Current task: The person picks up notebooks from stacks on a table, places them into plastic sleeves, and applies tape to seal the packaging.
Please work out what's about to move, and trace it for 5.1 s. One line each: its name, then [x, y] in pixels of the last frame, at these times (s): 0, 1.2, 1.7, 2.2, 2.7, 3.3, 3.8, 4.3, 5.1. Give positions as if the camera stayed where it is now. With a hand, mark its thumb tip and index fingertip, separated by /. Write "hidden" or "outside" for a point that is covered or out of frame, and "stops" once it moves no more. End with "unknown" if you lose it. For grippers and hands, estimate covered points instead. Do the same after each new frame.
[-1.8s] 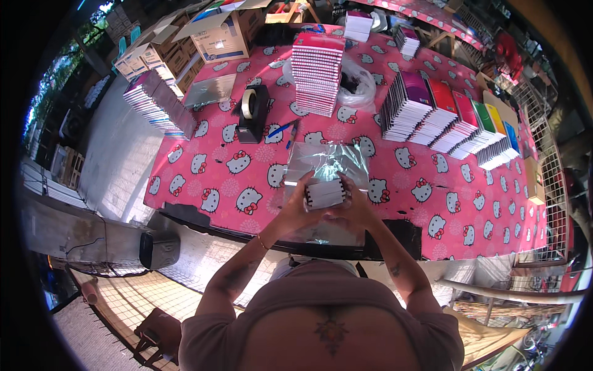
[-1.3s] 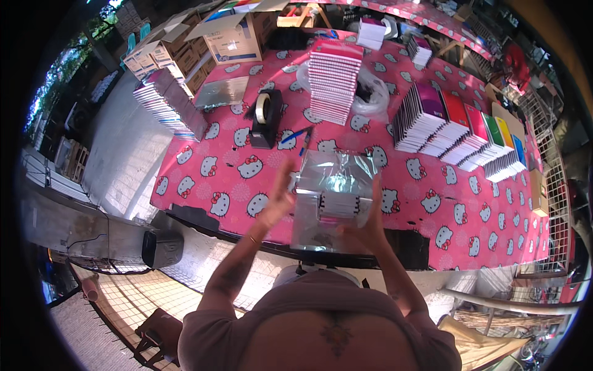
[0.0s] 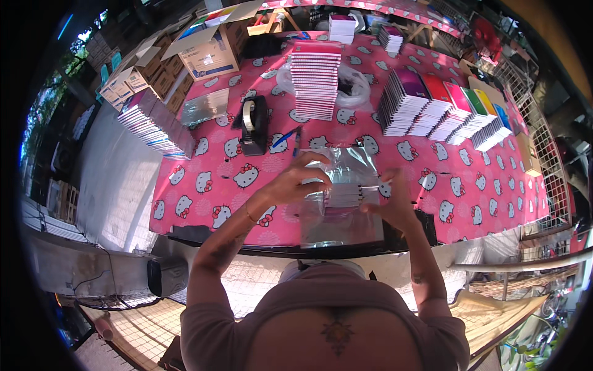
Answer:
left hand: [325, 190]/[329, 186] [332, 211]/[341, 191] [340, 189]/[334, 186] [328, 174]/[325, 164] [249, 144]/[253, 145] [343, 190]/[339, 182] [352, 210]/[343, 171] [342, 211]/[337, 184] [340, 196]/[333, 170]
right hand: [361, 211]/[375, 175] [348, 211]/[344, 192] [346, 201]/[352, 187] [349, 197]/[353, 185] [353, 198]/[357, 186] [350, 198]/[355, 181] [348, 199]/[355, 182] [352, 215]/[348, 212] [364, 207]/[372, 174]

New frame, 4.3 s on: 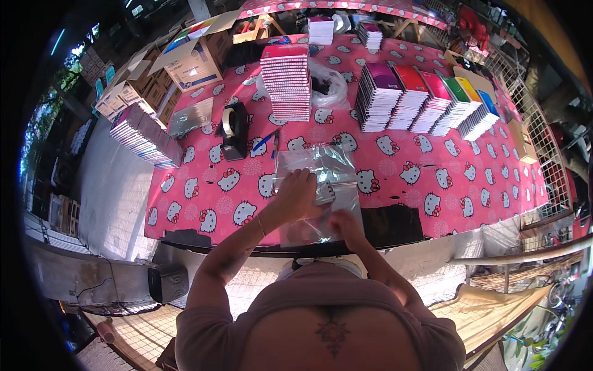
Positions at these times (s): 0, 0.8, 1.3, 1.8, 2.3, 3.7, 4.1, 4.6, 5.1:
purple notebook bundle in clear plastic: [316, 193] [325, 193] [326, 194] [324, 188] [327, 198] [326, 205] [326, 201] [323, 209] [323, 206]
left hand: [318, 209]/[311, 182] [313, 195]/[306, 169] [309, 181]/[307, 166] [227, 141]/[227, 139] [255, 163]/[260, 161] [336, 175]/[329, 143] [321, 185]/[324, 174] [317, 204]/[322, 192] [327, 191]/[327, 186]
right hand: [331, 213]/[328, 210] [337, 204]/[345, 171] [330, 191]/[342, 171] [323, 168]/[312, 160] [317, 205]/[320, 190] [333, 207]/[329, 193] [332, 182]/[332, 167] [333, 203]/[329, 194] [329, 199]/[332, 179]

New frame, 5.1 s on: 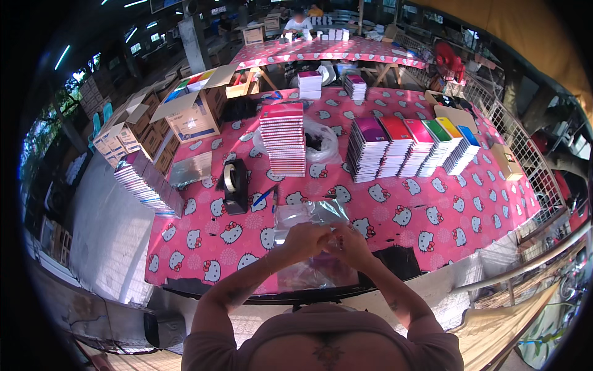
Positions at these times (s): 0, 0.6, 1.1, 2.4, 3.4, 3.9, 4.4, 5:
purple notebook bundle in clear plastic: [324, 254] [326, 257] [325, 254] [327, 247] [322, 247] [333, 246] [272, 237] [119, 191]
left hand: [327, 240]/[327, 236] [320, 252]/[323, 246] [325, 240]/[326, 229] [229, 206]/[231, 208] [318, 231]/[320, 232] [330, 255]/[326, 220] [293, 244]/[277, 220] [110, 200]/[114, 193]
right hand: [329, 247]/[331, 229] [329, 252]/[331, 246] [332, 245]/[330, 236] [333, 236]/[335, 227] [327, 237]/[331, 224] [347, 250]/[350, 243] [334, 274]/[340, 261] [340, 273]/[343, 262]

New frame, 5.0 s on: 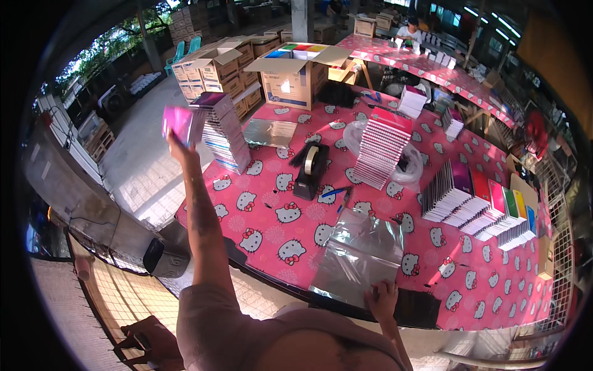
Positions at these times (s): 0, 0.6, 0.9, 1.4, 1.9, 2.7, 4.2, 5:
purple notebook bundle in clear plastic: [183, 125] [211, 179] [217, 178] stops
blue pen: [335, 192] [335, 192] [336, 192] [327, 198] [318, 265] [307, 253] [306, 269] [306, 269]
orange and dark cutter: [346, 199] [346, 199] [346, 199] [341, 232] [336, 268] [326, 254] [316, 261] [316, 261]
blue spiral notebook: hidden hidden hidden hidden [530, 217] [530, 217] [530, 217] [531, 259]
yellow spiral notebook: hidden hidden hidden hidden [519, 203] [519, 203] [519, 203] [540, 213]
left hand: [168, 129]/[174, 124] [217, 175]/[204, 177] [331, 199]/[330, 191] [325, 208]/[323, 201] [316, 278]/[313, 268] [312, 264]/[309, 257] [443, 251]/[446, 243] [522, 214]/[526, 209]
right hand: [367, 294]/[376, 286] [361, 295]/[370, 283] [346, 297]/[344, 289] [329, 298]/[328, 281] [324, 298]/[318, 284] [336, 278]/[341, 256] [545, 224]/[551, 210] [507, 278]/[513, 267]

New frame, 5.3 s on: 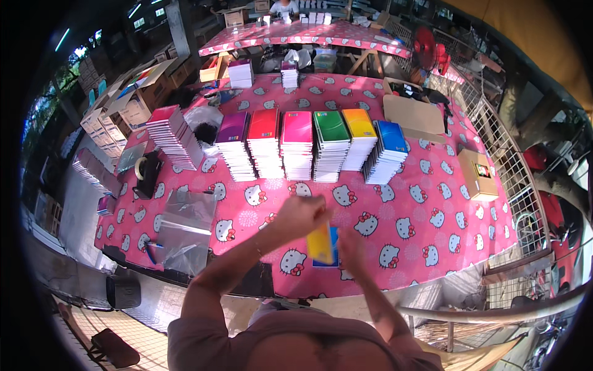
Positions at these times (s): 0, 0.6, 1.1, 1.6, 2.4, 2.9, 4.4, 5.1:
yellow spiral notebook: [320, 242] [310, 259] [310, 259] [310, 259] [310, 259] hidden hidden hidden
green spiral notebook: [332, 126] [333, 204] [326, 251] [326, 251] [326, 251] hidden hidden hidden
pink spiral notebook: [297, 127] [300, 129] [304, 256] [304, 256] [304, 256] hidden hidden hidden
red spiral notebook: [264, 124] [264, 124] [267, 124] [218, 109] [305, 251] [305, 251] hidden hidden
yellow spiral notebook: [359, 123] [359, 123] [359, 123] [359, 123] [366, 123] [318, 256] hidden hidden
green spiral notebook: hidden [330, 127] [330, 127] [330, 127] [339, 128] [315, 215] [331, 265] hidden
purple spiral notebook: [233, 128] [233, 128] [233, 128] [233, 128] [233, 128] [233, 128] [305, 252] hidden
left hand: [333, 212]/[319, 213] [298, 161]/[305, 139] [287, 155]/[284, 131] [204, 125]/[207, 118] [334, 146]/[338, 127] [293, 241]/[301, 232] [295, 269]/[295, 250] [241, 274]/[237, 255]
right hand: [338, 243]/[341, 233] [335, 230]/[334, 217] [308, 152]/[307, 133] [277, 150]/[269, 138] [363, 141]/[363, 125] [332, 246]/[328, 234] [339, 239]/[347, 230] [267, 255]/[275, 246]

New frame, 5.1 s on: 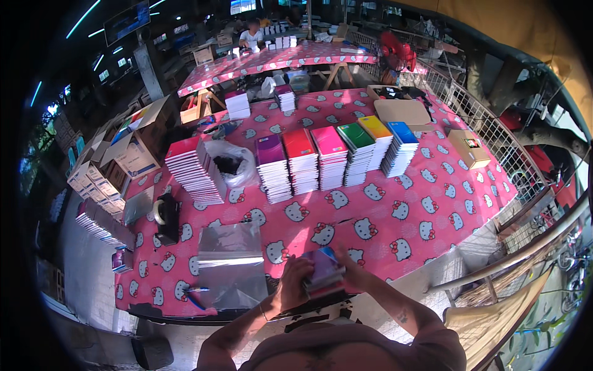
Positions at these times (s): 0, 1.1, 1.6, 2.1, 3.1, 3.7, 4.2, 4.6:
small stack of assorted notebooks: [322, 271] [307, 277] [299, 279] [229, 259] stops
left hand: [315, 285]/[311, 266] [311, 297]/[305, 267] [304, 290]/[297, 261] [218, 251]/[221, 263] [207, 289]/[196, 276] [215, 287]/[211, 277] [214, 284]/[207, 273] [213, 290]/[209, 283]
right hand: [334, 259]/[331, 252] [300, 290]/[313, 259] [297, 289]/[305, 262] [263, 280]/[258, 245] [262, 298]/[261, 294] [253, 282]/[251, 275] [250, 272]/[250, 267] [255, 285]/[255, 281]

